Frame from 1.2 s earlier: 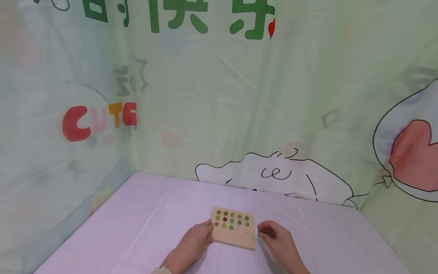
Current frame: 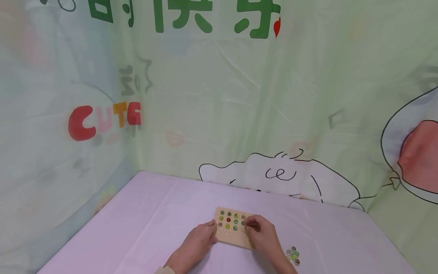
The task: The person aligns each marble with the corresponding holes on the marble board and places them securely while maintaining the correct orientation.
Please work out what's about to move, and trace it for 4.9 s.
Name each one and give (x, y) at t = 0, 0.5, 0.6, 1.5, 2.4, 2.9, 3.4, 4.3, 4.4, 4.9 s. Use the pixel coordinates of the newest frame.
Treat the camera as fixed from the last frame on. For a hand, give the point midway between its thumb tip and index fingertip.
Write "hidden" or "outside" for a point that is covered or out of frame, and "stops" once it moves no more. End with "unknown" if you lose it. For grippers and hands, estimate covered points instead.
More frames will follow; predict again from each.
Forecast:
right hand: (256, 224) (252, 224) (252, 225) (255, 224) (272, 227) (283, 231) (294, 233) (304, 240) (304, 241) (302, 245)

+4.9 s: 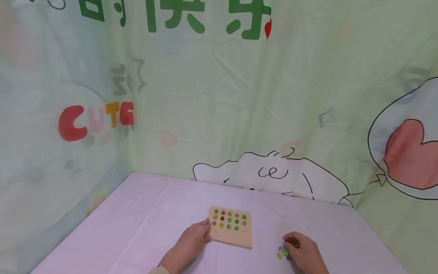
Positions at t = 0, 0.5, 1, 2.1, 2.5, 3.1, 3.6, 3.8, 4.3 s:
dark reddish-green marble: (285, 244) (285, 243) (285, 240) (269, 230) (261, 229) (253, 228) (246, 228) stops
right hand: (293, 241) (293, 241) (294, 236) (279, 227) (271, 226) (263, 225) (257, 224) stops

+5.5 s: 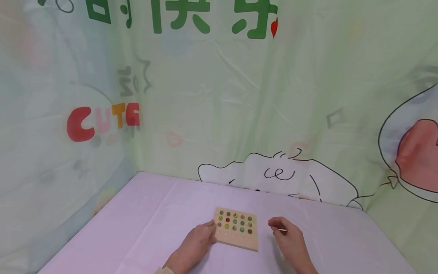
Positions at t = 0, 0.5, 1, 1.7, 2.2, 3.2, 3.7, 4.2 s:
right hand: (281, 225) (296, 230) (303, 237) (306, 247) (304, 250) (304, 247) (306, 245) (306, 242)

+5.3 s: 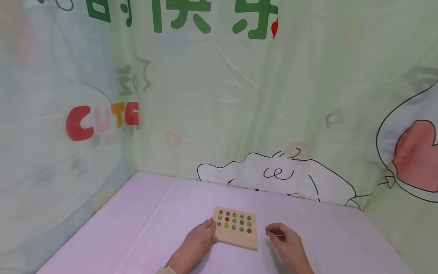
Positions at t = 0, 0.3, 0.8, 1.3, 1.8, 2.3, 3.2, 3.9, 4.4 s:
dark green glass marble: (268, 234) (262, 233) (253, 231) (244, 230) (236, 229) (231, 229) (222, 229) (218, 230) (218, 230)
right hand: (278, 230) (272, 229) (263, 228) (254, 228) (244, 227) (241, 227) (232, 226) stops

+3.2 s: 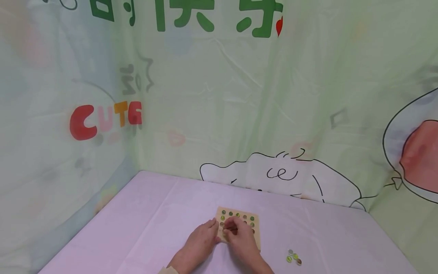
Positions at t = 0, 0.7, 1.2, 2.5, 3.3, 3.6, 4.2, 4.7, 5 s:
right hand: (235, 227) (232, 228) (232, 228) (253, 227) (275, 232) (283, 233) (297, 240) (306, 243) (308, 247)

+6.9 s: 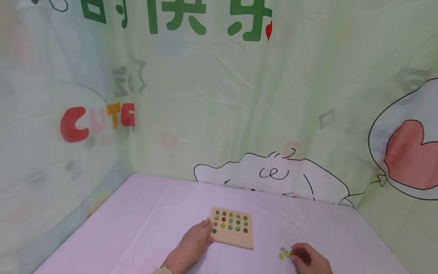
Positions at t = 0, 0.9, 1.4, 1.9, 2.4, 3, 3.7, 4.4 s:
brown glass marble: (292, 253) (280, 242) (269, 236) (256, 231) (247, 230) (238, 229) (227, 230) (222, 231)
right hand: (301, 253) (291, 241) (279, 234) (266, 228) (257, 227) (247, 227) (236, 228) (232, 228)

